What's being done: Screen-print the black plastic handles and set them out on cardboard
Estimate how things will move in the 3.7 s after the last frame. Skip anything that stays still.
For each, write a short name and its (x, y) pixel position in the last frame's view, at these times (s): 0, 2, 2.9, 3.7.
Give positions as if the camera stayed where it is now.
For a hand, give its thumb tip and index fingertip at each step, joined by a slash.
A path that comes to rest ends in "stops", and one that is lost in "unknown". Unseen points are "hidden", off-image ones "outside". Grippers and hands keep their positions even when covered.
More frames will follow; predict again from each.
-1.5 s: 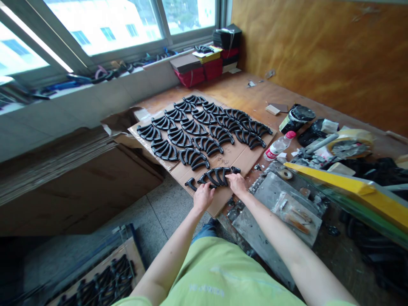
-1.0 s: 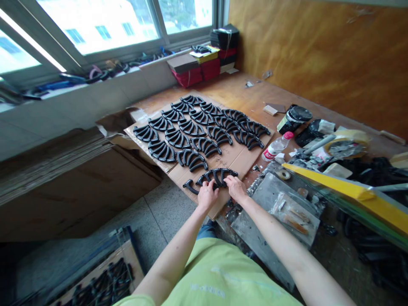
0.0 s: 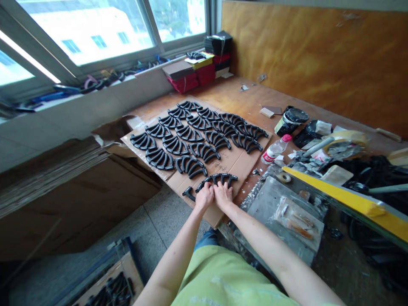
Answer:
yellow-edged screen printing frame: (360, 208) (360, 208) (352, 253) (297, 246)
small wooden squeegee: (337, 176) (337, 176) (337, 176) (304, 219)
bunch of black plastic handles: (212, 181) hidden (306, 196) (306, 196)
left hand: (210, 188)/(211, 187) (222, 205)/(219, 201) (306, 193)/(300, 197) (259, 214)/(254, 201)
right hand: (215, 191)/(214, 191) outside (368, 245)/(356, 226) (310, 226)/(300, 220)

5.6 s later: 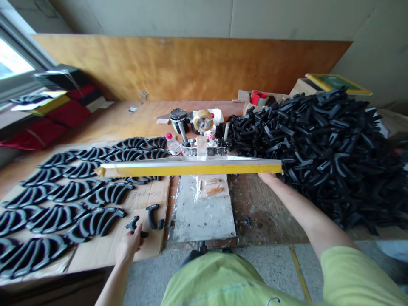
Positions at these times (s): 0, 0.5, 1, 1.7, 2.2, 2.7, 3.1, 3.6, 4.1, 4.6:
yellow-edged screen printing frame: (193, 166) (193, 166) (203, 195) (202, 205) (200, 208) (192, 164) (191, 168) (191, 168) (191, 168) (202, 204)
small wooden squeegee: (201, 147) (201, 147) (201, 147) (206, 186) (201, 176) (201, 148) stops
black plastic handle: hidden (216, 183) hidden hidden hidden (202, 189) (189, 212) (137, 227) (136, 228) (134, 230)
black plastic handle: hidden hidden hidden hidden hidden hidden hidden (286, 162) (212, 185) hidden
right hand: (253, 166)/(249, 166) (221, 184)/(219, 182) (230, 173)/(224, 170) (212, 188)/(209, 191) (205, 180)/(200, 176) unknown

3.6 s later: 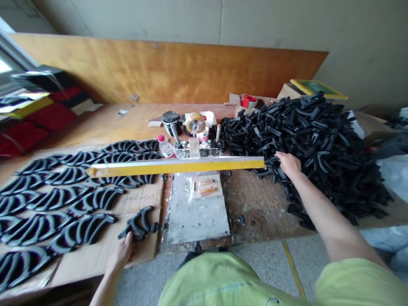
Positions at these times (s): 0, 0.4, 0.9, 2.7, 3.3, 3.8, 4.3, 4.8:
yellow-edged screen printing frame: (182, 166) (182, 166) (195, 203) (189, 165) (186, 166) (186, 166) (196, 195) (197, 204)
small wooden squeegee: (194, 148) (194, 148) (194, 148) (194, 148) (194, 148) (194, 148) (194, 148) (197, 168)
black plastic handle: (274, 161) (205, 185) hidden (201, 185) (161, 211) (106, 246) stops
black plastic handle: hidden hidden hidden hidden (273, 150) (213, 181) hidden hidden
left hand: (134, 233)/(134, 247) (147, 187)/(152, 188) (151, 194)/(162, 190) (153, 170)/(164, 168) unknown
right hand: (282, 160)/(275, 157) (209, 187)/(207, 186) (227, 167)/(222, 164) (211, 186)/(210, 181) (272, 154)/(266, 151) (219, 182)/(215, 179) (224, 170)/(219, 172) (199, 171)/(199, 169)

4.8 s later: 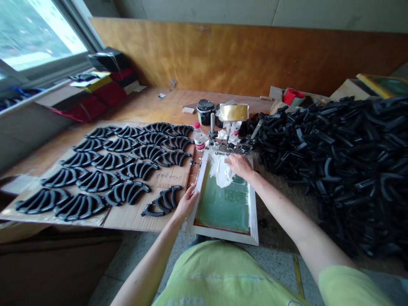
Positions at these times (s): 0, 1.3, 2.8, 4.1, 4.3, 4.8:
yellow-edged screen printing frame: (224, 196) (243, 164) (228, 156) stops
small wooden squeegee: (229, 161) (230, 140) stops
black plastic handle: (173, 196) hidden (176, 185) hidden hidden (177, 174)
black plastic handle: (166, 200) hidden (164, 190) hidden hidden (171, 176)
black plastic handle: (160, 205) hidden (155, 195) hidden hidden (165, 176)
black plastic handle: (152, 212) (152, 212) (147, 204) hidden hidden (158, 178)
black plastic handle: hidden (230, 180) (148, 211) hidden hidden (151, 180)
black plastic handle: hidden hidden hidden hidden (309, 175) (236, 176)
left hand: (198, 191)/(196, 184) (183, 148)/(196, 148) (153, 208)/(161, 215) (169, 193)/(167, 192) (178, 190)/(176, 188) (199, 174)/(196, 170)
right hand: (229, 164)/(228, 162) (251, 166)/(249, 163) (164, 208)/(163, 202) (285, 172)/(278, 169) (314, 174)/(306, 174) (239, 181)/(237, 178)

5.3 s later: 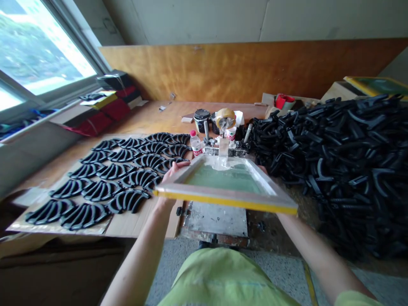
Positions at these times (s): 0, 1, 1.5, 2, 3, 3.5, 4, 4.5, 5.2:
yellow-edged screen printing frame: (223, 182) (222, 200) (223, 201) (234, 158) (224, 160) (230, 161) (221, 199) (220, 199) (219, 193)
small wooden squeegee: (224, 148) (225, 183) (222, 171) (223, 144) (223, 144) (223, 144) (222, 159) (223, 183) (221, 147)
black plastic handle: hidden hidden hidden (226, 183) (169, 211) (168, 210) stops
left hand: (178, 166)/(189, 166) (195, 196)/(194, 190) (194, 194)/(193, 187) (178, 150)/(188, 149) (172, 196)/(173, 204) (175, 153)/(190, 155) (194, 198)/(190, 188) (194, 199)/(192, 191) (183, 181)/(189, 179)

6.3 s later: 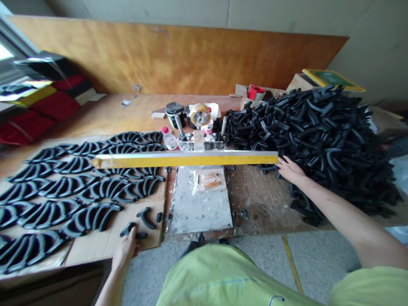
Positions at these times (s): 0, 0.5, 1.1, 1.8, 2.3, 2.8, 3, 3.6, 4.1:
yellow-edged screen printing frame: (190, 159) (190, 159) (194, 197) (195, 198) (197, 199) (194, 155) stops
small wooden squeegee: (198, 141) (198, 141) (198, 141) (201, 179) (201, 172) (199, 140) stops
black plastic handle: hidden (211, 179) hidden hidden hidden (208, 179) (208, 178) (174, 203) (136, 232)
black plastic handle: hidden hidden hidden hidden hidden hidden hidden (261, 185) (219, 174)
left hand: (140, 227)/(140, 239) (150, 178)/(154, 180) (151, 184)/(165, 181) (175, 200)/(174, 193) (174, 199)/(172, 192) (144, 154)/(157, 152) (162, 167)/(173, 167) unknown
right hand: (278, 169)/(277, 172) (215, 182)/(211, 177) (231, 169)/(225, 171) (208, 180)/(205, 183) (201, 177)/(197, 174) (223, 165)/(224, 163) (211, 182)/(210, 178) (260, 170)/(257, 168) (225, 175)/(218, 172)

